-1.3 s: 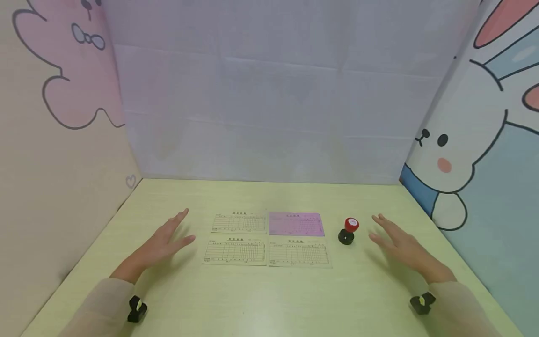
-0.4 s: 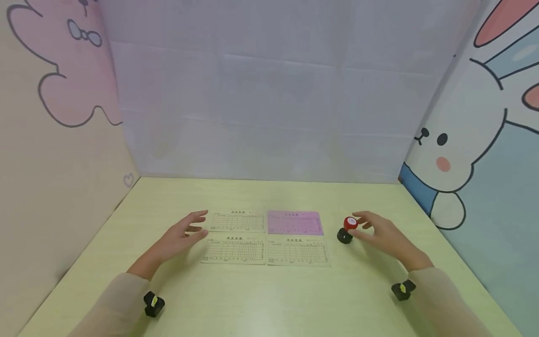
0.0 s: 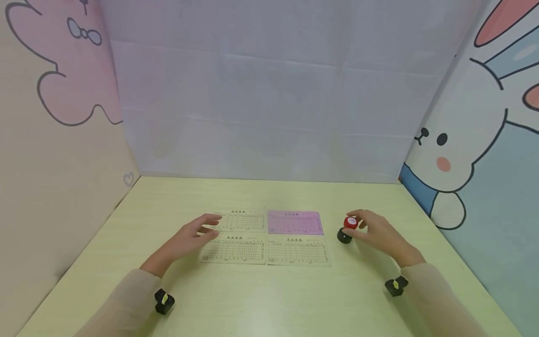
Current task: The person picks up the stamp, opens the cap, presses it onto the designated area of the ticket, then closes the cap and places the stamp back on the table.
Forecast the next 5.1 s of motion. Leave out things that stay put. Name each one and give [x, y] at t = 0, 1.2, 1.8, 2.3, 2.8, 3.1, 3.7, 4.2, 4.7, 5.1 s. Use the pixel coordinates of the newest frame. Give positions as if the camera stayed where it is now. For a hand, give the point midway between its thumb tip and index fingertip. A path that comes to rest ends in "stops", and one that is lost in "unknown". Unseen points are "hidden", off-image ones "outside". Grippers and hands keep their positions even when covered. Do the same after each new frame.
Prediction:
red-handled stamp with black base: [347, 229] [349, 230] [342, 228] [335, 228] [324, 225] [319, 225] [313, 225] [309, 225] stops
round black stamp cap: [344, 240] [344, 240] [333, 236] [324, 235] [310, 228] [304, 226] [297, 224] [293, 224] stops
left hand: [219, 225] [246, 230] [262, 233] [274, 233] [283, 227] [288, 226] [295, 224] stops
right hand: [345, 224] [345, 224] [341, 224] [336, 225] [328, 224] [323, 224] [318, 226] [313, 226] stops

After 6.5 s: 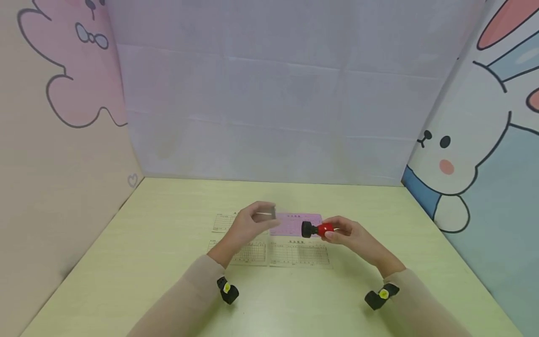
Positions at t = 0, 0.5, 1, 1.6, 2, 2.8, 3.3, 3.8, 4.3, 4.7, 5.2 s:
red-handled stamp with black base: [318, 229] [320, 229] [320, 229] [321, 230] [325, 230] [339, 233] [356, 231] [369, 228] [371, 232] stops
round black stamp cap: [273, 213] [277, 219] [276, 218] [277, 221] [278, 222] [300, 226] [318, 232] [341, 243] [349, 254] stops
left hand: [278, 215] [279, 221] [280, 220] [277, 223] [279, 224] [300, 226] [317, 233] [342, 245] [350, 255] stops
right hand: [321, 229] [323, 228] [323, 228] [324, 227] [327, 226] [340, 226] [357, 222] [373, 220] stops

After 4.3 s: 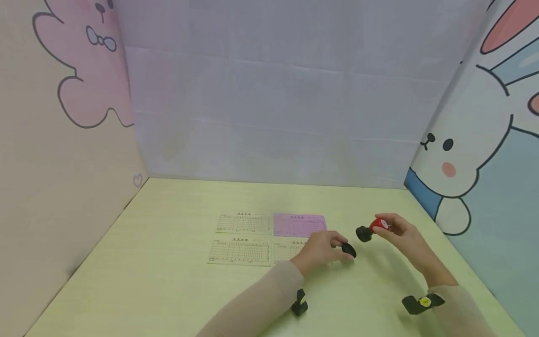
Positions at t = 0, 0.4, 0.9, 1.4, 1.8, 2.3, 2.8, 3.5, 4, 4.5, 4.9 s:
red-handled stamp with black base: [371, 229] [372, 229] [373, 230] [371, 228] [371, 229] [370, 229] [360, 227] [338, 224] [330, 224] [328, 225] [326, 224]
left hand: [350, 252] [350, 255] [349, 256] [348, 259] [349, 259] [341, 252] [326, 238] [282, 220] [251, 214] [226, 214] [222, 218]
right hand: [374, 221] [375, 220] [376, 221] [375, 221] [374, 222] [371, 223] [361, 220] [338, 220] [330, 220] [328, 221] [325, 220]

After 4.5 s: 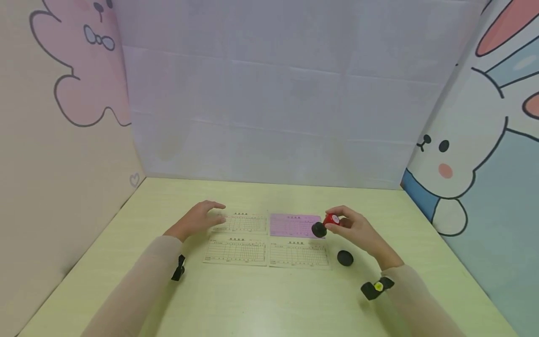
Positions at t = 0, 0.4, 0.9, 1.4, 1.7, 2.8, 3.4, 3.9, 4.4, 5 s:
red-handled stamp with black base: [325, 225] [322, 224] [307, 220] [284, 212] [275, 210] [258, 216] stops
right hand: [324, 221] [322, 220] [305, 215] [281, 208] [270, 207] [252, 208] stops

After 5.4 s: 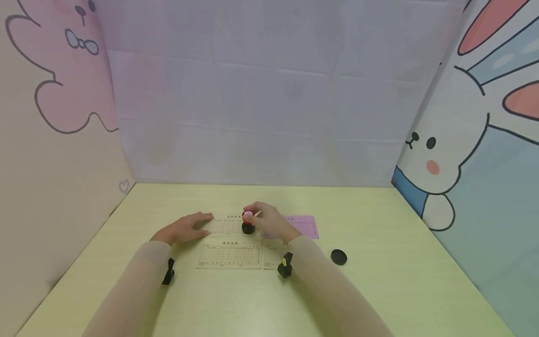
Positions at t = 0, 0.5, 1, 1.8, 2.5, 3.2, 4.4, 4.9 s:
red-handled stamp with black base: [248, 222] [248, 222] [248, 222] [249, 221] [248, 221] [248, 221] [271, 213] [285, 216]
right hand: [243, 213] [242, 214] [242, 214] [242, 214] [242, 213] [242, 214] [265, 207] [280, 208]

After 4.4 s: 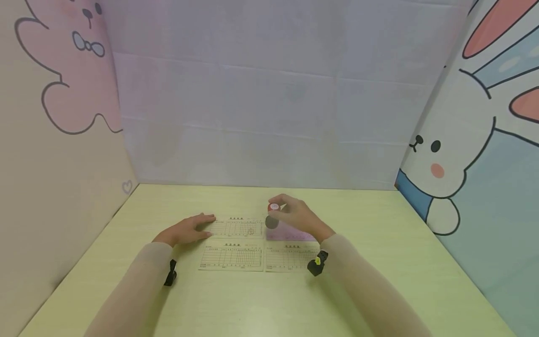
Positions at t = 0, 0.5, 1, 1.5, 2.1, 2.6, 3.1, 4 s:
red-handled stamp with black base: [273, 215] [287, 218] [302, 216] [312, 217] [318, 218] [320, 220] [319, 222] [312, 224]
left hand: [213, 226] [212, 225] [212, 222] [234, 213] [258, 217] [267, 225] [270, 229] [270, 229]
right hand: [267, 208] [282, 210] [298, 210] [309, 210] [315, 211] [319, 212] [317, 214] [309, 217]

